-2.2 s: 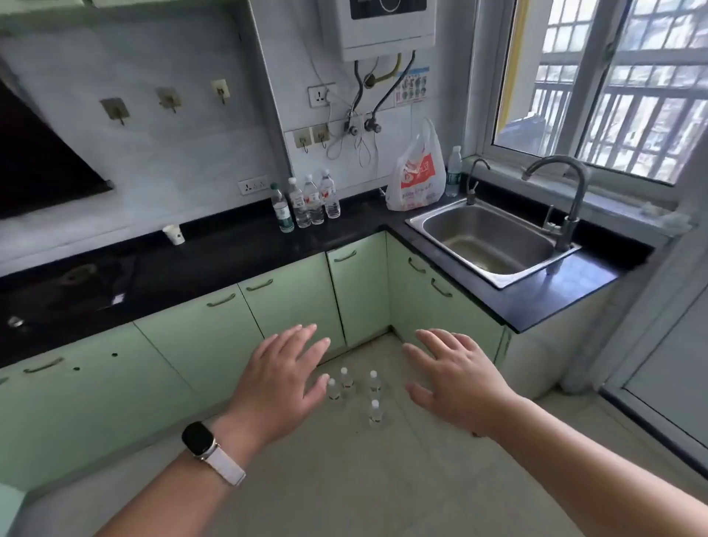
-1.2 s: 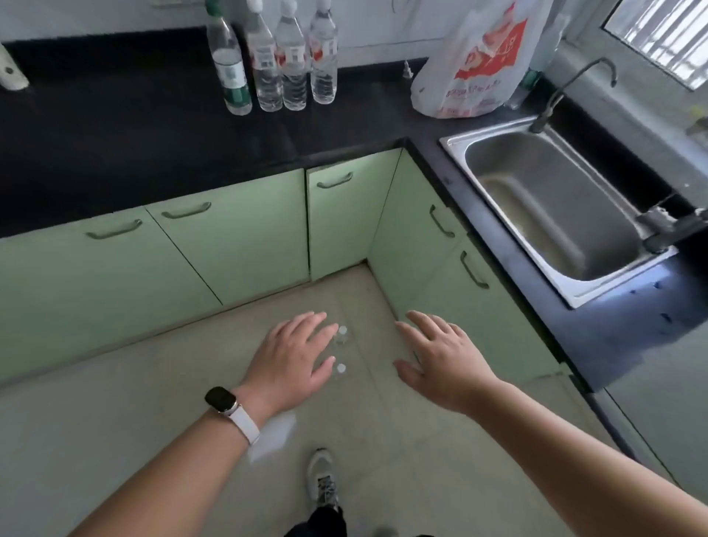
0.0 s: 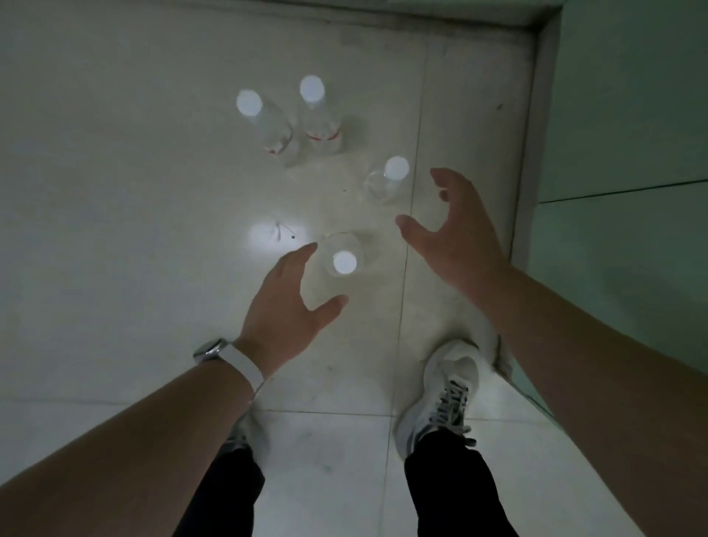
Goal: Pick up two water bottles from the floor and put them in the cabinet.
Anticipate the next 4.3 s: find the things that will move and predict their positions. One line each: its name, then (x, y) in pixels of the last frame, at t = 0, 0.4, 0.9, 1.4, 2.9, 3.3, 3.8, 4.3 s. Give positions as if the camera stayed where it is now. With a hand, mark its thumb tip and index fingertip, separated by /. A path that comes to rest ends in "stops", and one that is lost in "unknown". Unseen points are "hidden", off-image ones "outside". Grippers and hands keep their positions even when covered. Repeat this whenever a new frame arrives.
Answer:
clear water bottle with white cap and red label: (344, 257) (344, 257) (339, 254) (164, 279) hidden hidden hidden hidden
clear water bottle with white cap and red label: (387, 179) (387, 179) (387, 193) (380, 192) hidden hidden hidden hidden
left hand: (345, 297)/(312, 242) (352, 286)/(327, 232) (358, 272)/(334, 240) (222, 303)/(135, 243) unknown
right hand: (398, 215)/(432, 168) (367, 204)/(408, 158) (370, 210)/(402, 175) (341, 226)/(396, 141) unknown

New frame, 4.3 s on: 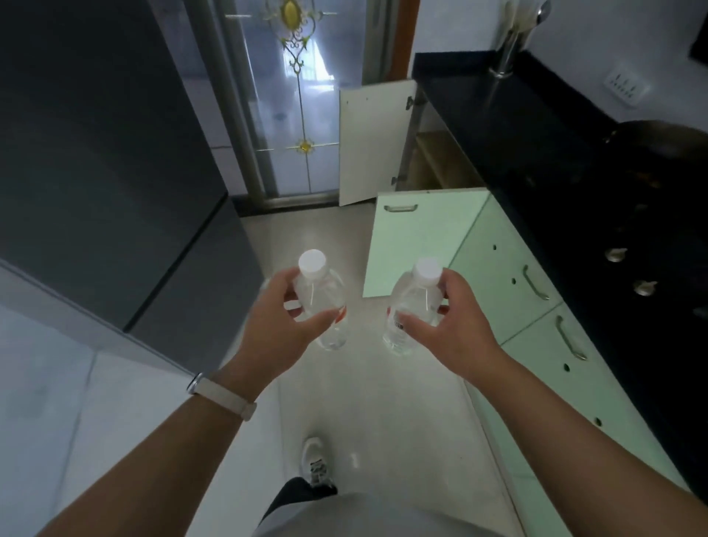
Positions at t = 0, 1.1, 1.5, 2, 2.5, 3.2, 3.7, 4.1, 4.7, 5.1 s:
clear water bottle with white cap and red label: (322, 299) (297, 93) (331, 78) (333, 53) (364, 48) (403, 75) (415, 114) (419, 131) (450, 154) (465, 172)
clear water bottle with white cap and red label: (413, 307) (357, 102) (381, 91) (374, 60) (390, 65) (424, 104) (428, 133) (434, 150) (462, 177) (473, 188)
left hand: (337, 311)/(312, 274) (301, 110)/(290, 83) (335, 93)/(327, 74) (337, 70)/(340, 57) (368, 65)/(373, 53) (405, 89)/(405, 83) (415, 128)/(418, 120) (422, 143)/(426, 131) (459, 158)/(469, 152) (474, 178)/(487, 170)
right hand: (399, 314)/(423, 273) (349, 109)/(365, 91) (373, 97)/(390, 81) (370, 68)/(390, 57) (385, 73)/(406, 67) (416, 111)/(433, 110) (422, 137)/(436, 140) (430, 153)/(447, 154) (467, 177)/(480, 178) (477, 187)/(492, 191)

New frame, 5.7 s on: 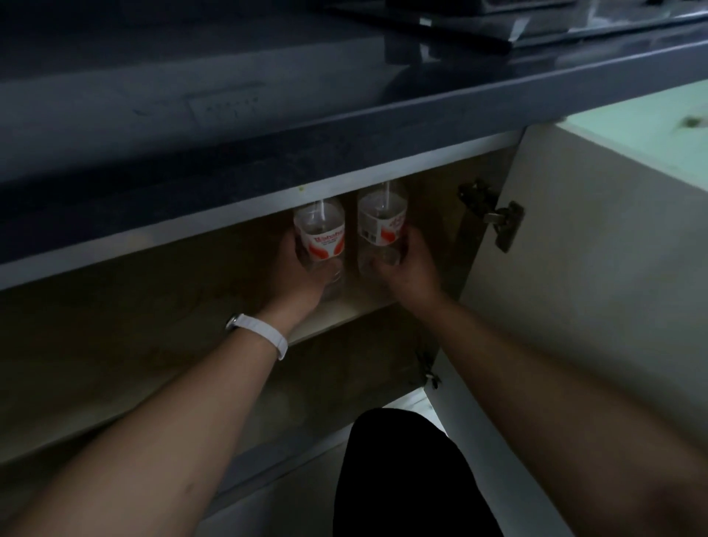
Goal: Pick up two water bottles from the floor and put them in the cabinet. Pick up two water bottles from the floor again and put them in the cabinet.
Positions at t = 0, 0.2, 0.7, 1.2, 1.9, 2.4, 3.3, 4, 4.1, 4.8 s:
left hand: (341, 258)/(307, 224) (342, 252)/(313, 216) (327, 288)/(301, 242) (262, 352)/(253, 298) unknown
right hand: (366, 254)/(391, 225) (368, 242)/(387, 217) (376, 252)/(389, 220) (342, 299)/(354, 257) unknown

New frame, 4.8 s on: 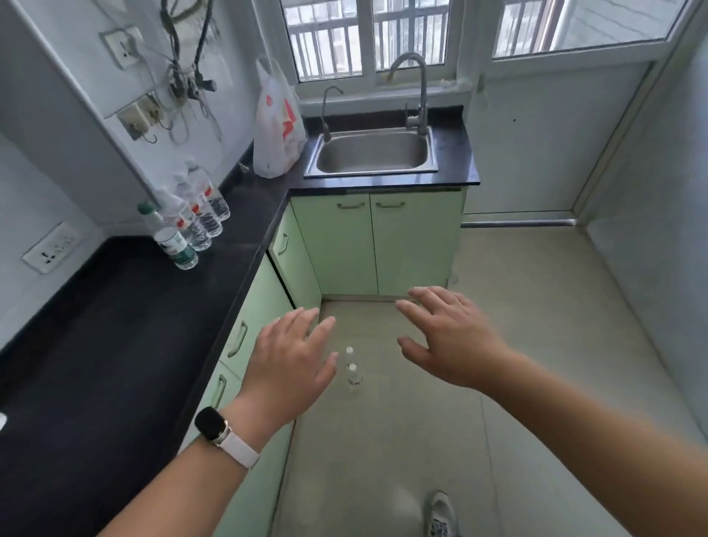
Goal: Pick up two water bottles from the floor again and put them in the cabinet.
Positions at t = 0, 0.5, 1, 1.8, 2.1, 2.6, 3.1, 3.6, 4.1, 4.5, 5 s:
clear water bottle with white cap and red label: (354, 378) (354, 378) (354, 378) (354, 378) (354, 378) (354, 378) (354, 378) (354, 378) (358, 374) (360, 366) (349, 348)
clear water bottle with white cap and red label: (350, 357) (350, 357) (350, 357) (350, 357) (350, 357) (350, 357) (350, 357) (350, 357) (353, 355) (357, 338) (344, 316)
left hand: (330, 355)/(321, 326) (407, 254)/(399, 238) (404, 190)/(397, 182) (353, 198)/(337, 204) (354, 228)/(339, 238) (343, 295)/(333, 303) (353, 347)/(345, 356) (361, 364)/(347, 379) (363, 363)/(349, 374) (366, 355)/(354, 365) (353, 330)/(341, 350)
right hand: (403, 340)/(407, 311) (454, 250)/(453, 233) (437, 180)/(436, 172) (375, 191)/(362, 194) (368, 216)/(356, 220) (354, 277)/(343, 278) (358, 330)/(346, 328) (361, 354)/(345, 349) (360, 357)/(347, 355) (364, 340)/(350, 337) (352, 320)/(335, 316)

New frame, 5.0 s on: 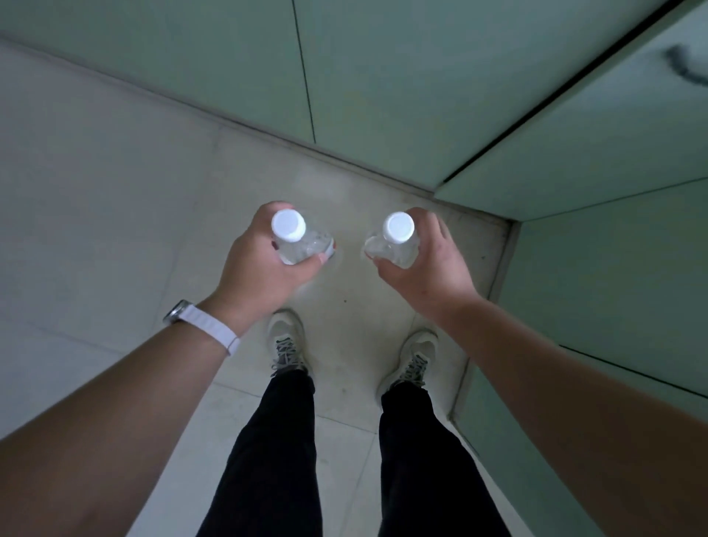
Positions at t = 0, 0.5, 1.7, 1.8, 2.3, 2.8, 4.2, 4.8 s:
clear water bottle with white cap and red label: (301, 237) outside hidden hidden hidden hidden hidden hidden
clear water bottle with white cap and red label: (391, 240) (133, 204) hidden hidden hidden hidden hidden hidden
left hand: (329, 255)/(297, 214) outside unknown
right hand: (375, 259)/(401, 218) (212, 250)/(256, 96) unknown

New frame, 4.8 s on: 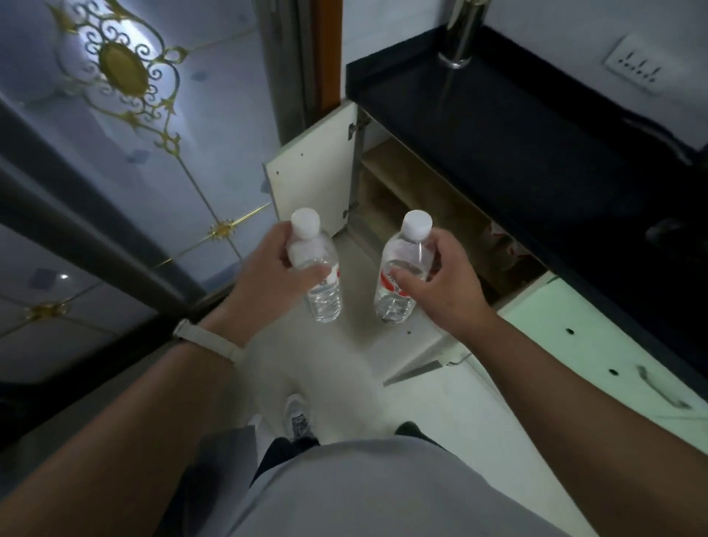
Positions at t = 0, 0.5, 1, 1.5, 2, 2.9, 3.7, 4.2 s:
clear water bottle with white cap and red label: (316, 266) (340, 202) (387, 180) (406, 190) (418, 198) (448, 193) (439, 190) (439, 190)
clear water bottle with white cap and red label: (403, 268) (420, 232) (442, 202) (442, 213) (442, 218) (465, 209) (458, 206) (458, 206)
left hand: (326, 266)/(309, 235) (349, 211)/(344, 180) (391, 196)/(390, 173) (410, 203)/(410, 186) (423, 204)/(427, 187) (460, 191)/(463, 172) (424, 208)/(437, 191) (399, 199)/(412, 187)
right hand: (392, 270)/(414, 236) (414, 234)/(450, 216) (433, 209)/(460, 203) (437, 219)/(456, 220) (442, 217)/(465, 216) (467, 200)/(489, 197) (448, 218)/(466, 212) (428, 210)/(447, 206)

